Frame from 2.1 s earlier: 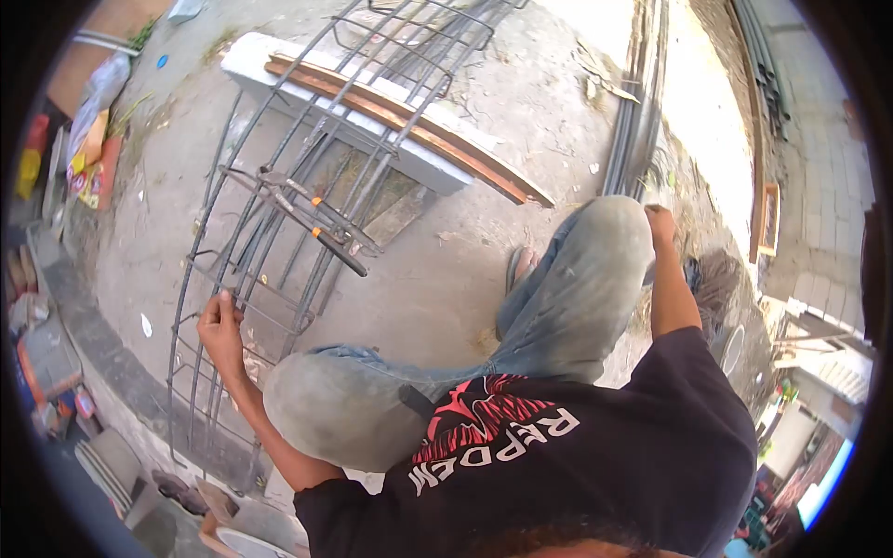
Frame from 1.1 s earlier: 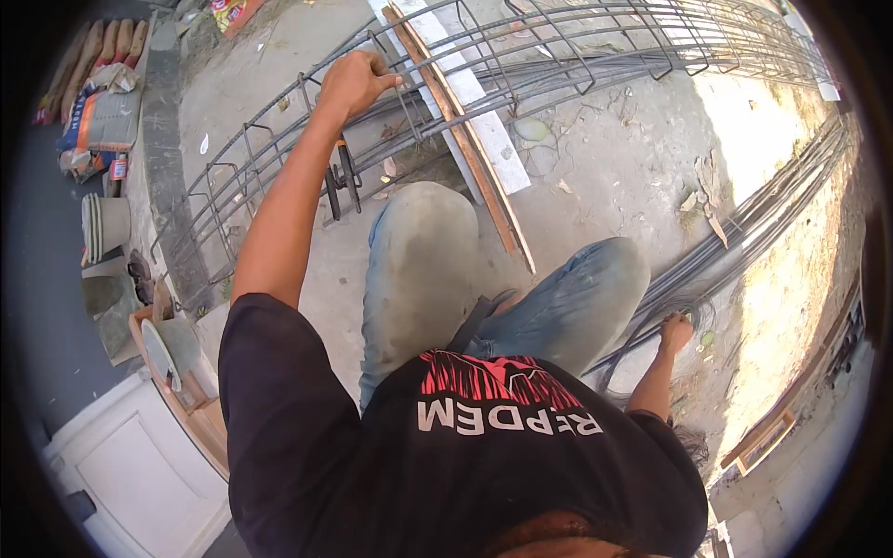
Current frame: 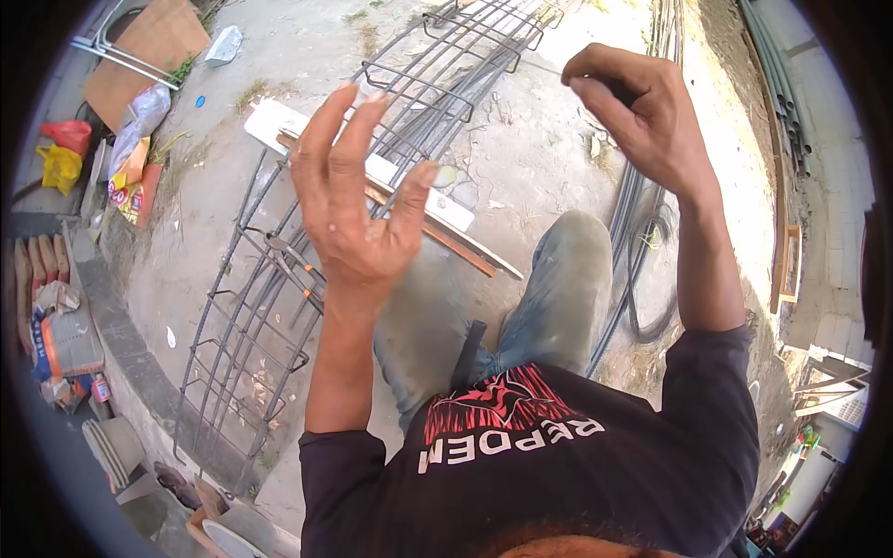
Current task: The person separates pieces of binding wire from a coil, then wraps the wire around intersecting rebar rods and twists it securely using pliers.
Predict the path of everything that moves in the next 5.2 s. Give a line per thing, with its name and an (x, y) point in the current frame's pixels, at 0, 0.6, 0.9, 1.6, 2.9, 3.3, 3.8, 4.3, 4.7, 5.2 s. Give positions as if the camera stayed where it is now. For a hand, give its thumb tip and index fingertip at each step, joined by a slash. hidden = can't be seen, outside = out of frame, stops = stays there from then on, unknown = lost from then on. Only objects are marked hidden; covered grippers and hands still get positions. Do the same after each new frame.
thin piece of binding wire: (564, 84) (503, 155) (283, 103) (275, 329) (248, 282) (303, 289) (371, 291) (428, 332) (437, 341) (446, 301)
left hand: (428, 164)/(375, 111) (184, 228)/(155, 228) (215, 227)/(221, 224) (128, 337)/(141, 357) (83, 293)/(102, 237) (129, 306)/(128, 297) (329, 325)/(307, 293) (414, 343)/(412, 342) (423, 347)/(426, 348) (405, 325)/(410, 331)
right hand: (593, 86)/(588, 77) (611, 187)/(608, 200) (356, 83)/(356, 76) (467, 331)/(466, 329) (344, 351)/(350, 307) (486, 315)/(488, 300) (440, 318)/(421, 296) (453, 338)/(442, 324) (464, 345)/(460, 335) (491, 302)/(485, 287)

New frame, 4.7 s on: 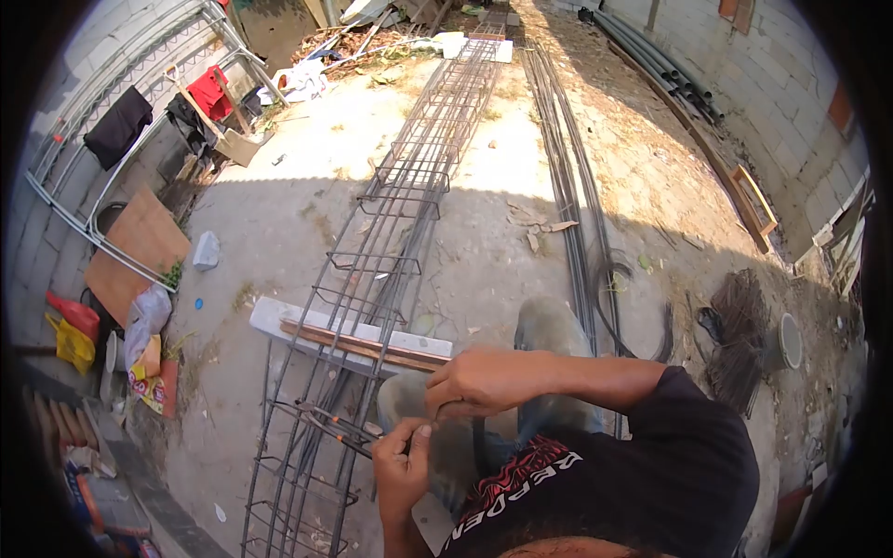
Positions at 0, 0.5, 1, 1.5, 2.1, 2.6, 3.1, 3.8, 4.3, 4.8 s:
thin piece of binding wire: (433, 418) (427, 389) (417, 390) (380, 382) (385, 384) (353, 392) (312, 478) (327, 507) (344, 500) (363, 484)
left hand: (426, 427)/(431, 431) (408, 417)/(415, 422) (406, 404)/(411, 407) (370, 392)/(383, 396) (373, 397)/(374, 397) (350, 405)/(353, 404) (177, 422)/(198, 416) (195, 495)/(202, 487) (187, 500)/(194, 497) (201, 447)/(208, 443)
right hand: (448, 411)/(443, 406) (452, 376)/(444, 368) (432, 379)/(428, 373) (392, 358)/(388, 361) (395, 362)/(394, 362) (362, 394)/(356, 387) (373, 481)/(364, 468) (445, 482)/(419, 479) (460, 456)/(455, 465) (459, 450)/(447, 458)

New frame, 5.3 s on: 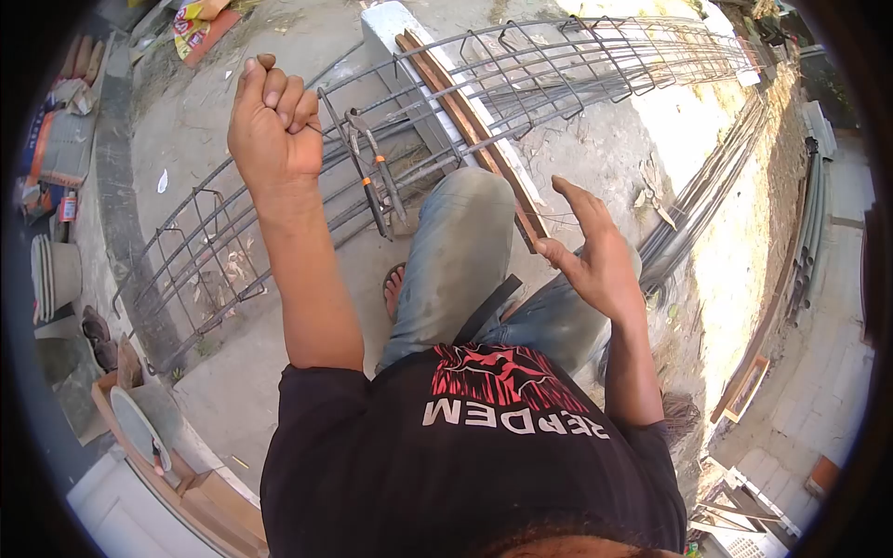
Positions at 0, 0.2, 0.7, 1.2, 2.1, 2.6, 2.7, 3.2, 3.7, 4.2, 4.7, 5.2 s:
pliers with orange-banded black handles: (373, 170) (373, 170) (373, 170) (373, 170) (373, 170) (370, 172) (368, 172) (486, 91) (483, 103) stops
thin piece of binding wire: (440, 188) (436, 203) (506, 280) (553, 187) (407, 207) (616, 147) (663, 173) (735, 326) (622, 250) (592, 251) (502, 262) (341, 141)
left hand: (243, 65)/(259, 64) (299, 56)/(320, 57) (465, 72)/(490, 89) (423, 90)/(443, 99) (298, 114)/(339, 114) (384, 173)/(354, 180) (378, 170)/(349, 180) (498, 84)/(473, 109) (632, 188)/(602, 188) (568, 249)/(559, 239) (460, 259)/(469, 255) (334, 133)/(333, 153)
right hand: (541, 243)/(543, 210) (494, 280)/(497, 254) (569, 333)/(547, 345) (615, 229)/(593, 227) (418, 228)/(405, 234) (612, 170)/(585, 172) (658, 195)/(632, 190) (787, 316)/(765, 280) (633, 255)/(626, 266) (620, 262)/(609, 249) (551, 273)/(538, 253) (360, 148)/(363, 147)

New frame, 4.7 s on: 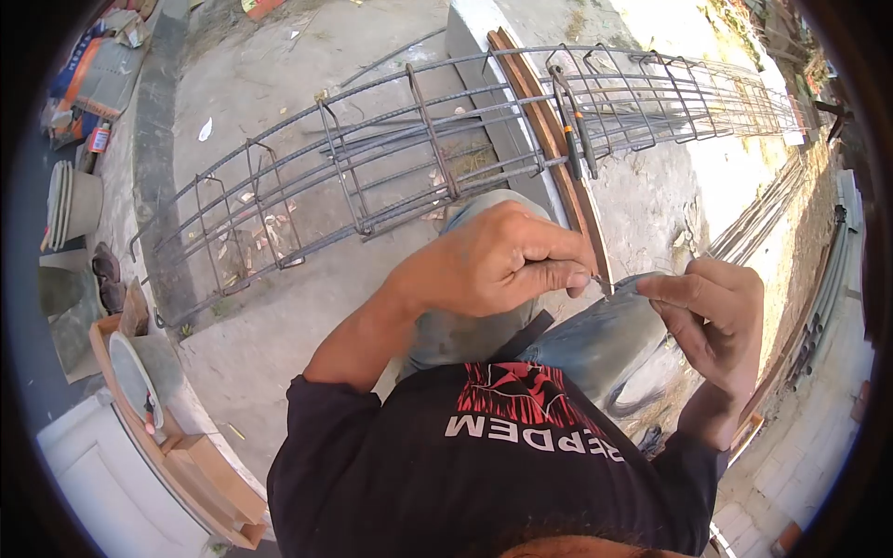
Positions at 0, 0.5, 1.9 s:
thin piece of binding wire: (617, 283) (427, 124) (429, 108)
left hand: (580, 273)/(581, 270) (417, 113)/(411, 134) (424, 122)/(419, 118)
right hand: (656, 301)/(652, 282) (453, 135)/(454, 135) (450, 104)/(450, 104)

